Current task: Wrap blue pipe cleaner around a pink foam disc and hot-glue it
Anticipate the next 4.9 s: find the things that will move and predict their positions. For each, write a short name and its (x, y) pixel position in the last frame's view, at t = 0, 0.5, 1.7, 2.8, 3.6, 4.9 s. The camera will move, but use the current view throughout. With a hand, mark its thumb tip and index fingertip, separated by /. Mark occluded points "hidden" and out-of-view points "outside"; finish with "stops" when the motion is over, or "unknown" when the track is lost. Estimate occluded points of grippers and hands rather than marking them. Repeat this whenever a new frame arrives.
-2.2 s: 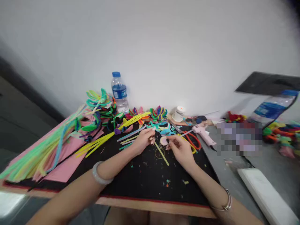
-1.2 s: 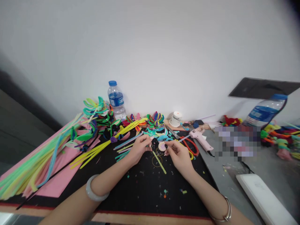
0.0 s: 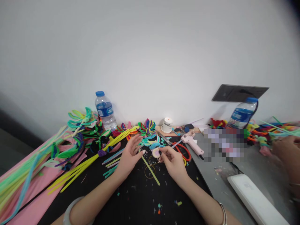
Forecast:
pink foam disc: (156, 153) (151, 160) (152, 159) (152, 158) (150, 161) hidden
left hand: (145, 150)/(140, 137) (152, 158)/(152, 154) (151, 159)/(152, 153) (147, 150)/(150, 151) (151, 158)/(151, 155) unknown
right hand: (161, 153)/(158, 151) (156, 159)/(152, 156) (157, 157)/(155, 156) (158, 157)/(155, 156) (155, 158)/(155, 154) (91, 180)/(82, 180)

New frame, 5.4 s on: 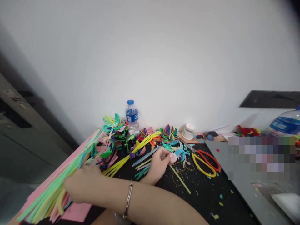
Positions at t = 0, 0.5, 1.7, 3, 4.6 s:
long blue pipe cleaner: (80, 164) (80, 170) (174, 182) (209, 179) (217, 186)
right hand: (73, 191)/(73, 192) (71, 199)/(73, 194) (176, 127)/(172, 134) (181, 152)/(184, 158) unknown

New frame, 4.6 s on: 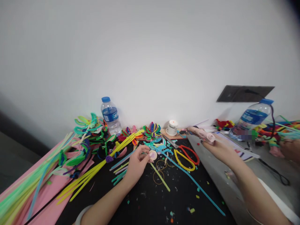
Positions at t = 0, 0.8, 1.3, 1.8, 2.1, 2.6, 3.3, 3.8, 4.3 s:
long blue pipe cleaner: (192, 180) (192, 180) (192, 180) (192, 180) (192, 180) (192, 180) (192, 180) (195, 189) (192, 190)
pink hot glue gun: hidden (176, 150) (176, 150) (177, 150) (177, 149) (178, 145) (194, 143) stops

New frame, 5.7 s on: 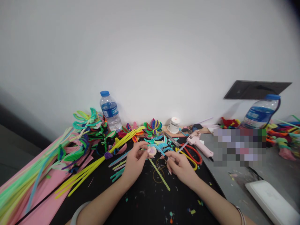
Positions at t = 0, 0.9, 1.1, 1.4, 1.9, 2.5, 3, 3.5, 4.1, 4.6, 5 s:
pink foam disc: (152, 151) (154, 153) (156, 157) stops
long blue pipe cleaner: (164, 154) (195, 191) (190, 185) (189, 191) (190, 193) (189, 193) (187, 194) (183, 195) (179, 194) (179, 194) (175, 191)
left hand: (149, 150)/(148, 145) (151, 153)/(153, 150) (153, 156)/(156, 154) (153, 156)/(155, 154) (153, 156)/(155, 153) (153, 156)/(154, 155) (153, 154)/(153, 154) (154, 155)/(154, 156) stops
right hand: (166, 158)/(162, 160) (167, 156)/(163, 158) (166, 157)/(164, 158) (164, 159)/(165, 163) (165, 160)/(165, 165) (166, 160)/(165, 164) (164, 160)/(164, 164) (161, 163)/(164, 168) (161, 165)/(163, 169) (162, 164)/(162, 170) (161, 163)/(161, 167)

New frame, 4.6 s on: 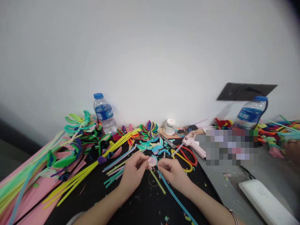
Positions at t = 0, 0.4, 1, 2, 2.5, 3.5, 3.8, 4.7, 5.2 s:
pink foam disc: (152, 161) (152, 161) (149, 157) (153, 163) (154, 165) (154, 165) (154, 166) stops
long blue pipe cleaner: (174, 197) (170, 194) (200, 184) (217, 173) (203, 154) (191, 141) (190, 140) (185, 136) (183, 136)
left hand: (149, 161)/(149, 161) (149, 158)/(148, 160) (148, 154)/(145, 156) (153, 159)/(149, 160) (153, 160)/(150, 162) (153, 160)/(150, 161) (154, 161)/(151, 163) (154, 163)/(151, 160) (154, 163)/(151, 163)
right hand: (157, 167)/(157, 173) (156, 166)/(156, 170) (158, 168)/(156, 155) (161, 162)/(158, 161) (162, 160)/(161, 163) stops

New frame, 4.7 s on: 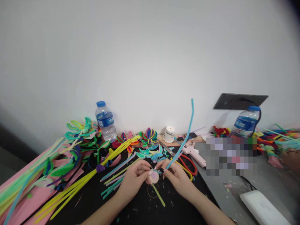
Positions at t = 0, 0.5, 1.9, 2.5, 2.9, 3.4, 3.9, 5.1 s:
pink foam disc: (154, 177) (154, 177) (154, 173) (154, 175) (155, 176) (156, 178) (156, 181) (150, 167)
long blue pipe cleaner: (183, 144) (182, 144) (201, 154) (196, 153) (184, 148) (185, 148) (175, 149) (151, 139)
pink hot glue gun: (193, 152) (193, 152) (193, 152) (193, 152) (193, 152) (193, 152) (193, 152) (191, 145)
left hand: (153, 171)/(150, 169) (153, 171)/(151, 172) (153, 169)/(150, 162) (153, 172)/(153, 172) (155, 173)/(153, 170) (157, 176)/(155, 173) (157, 178)/(156, 176) (149, 164)/(148, 163)
right hand: (162, 168)/(162, 173) (162, 167)/(162, 173) (161, 168)/(162, 170) (161, 169)/(162, 170) (162, 167)/(163, 170) (160, 169)/(162, 172) (161, 168)/(164, 171) (193, 153)/(194, 148)

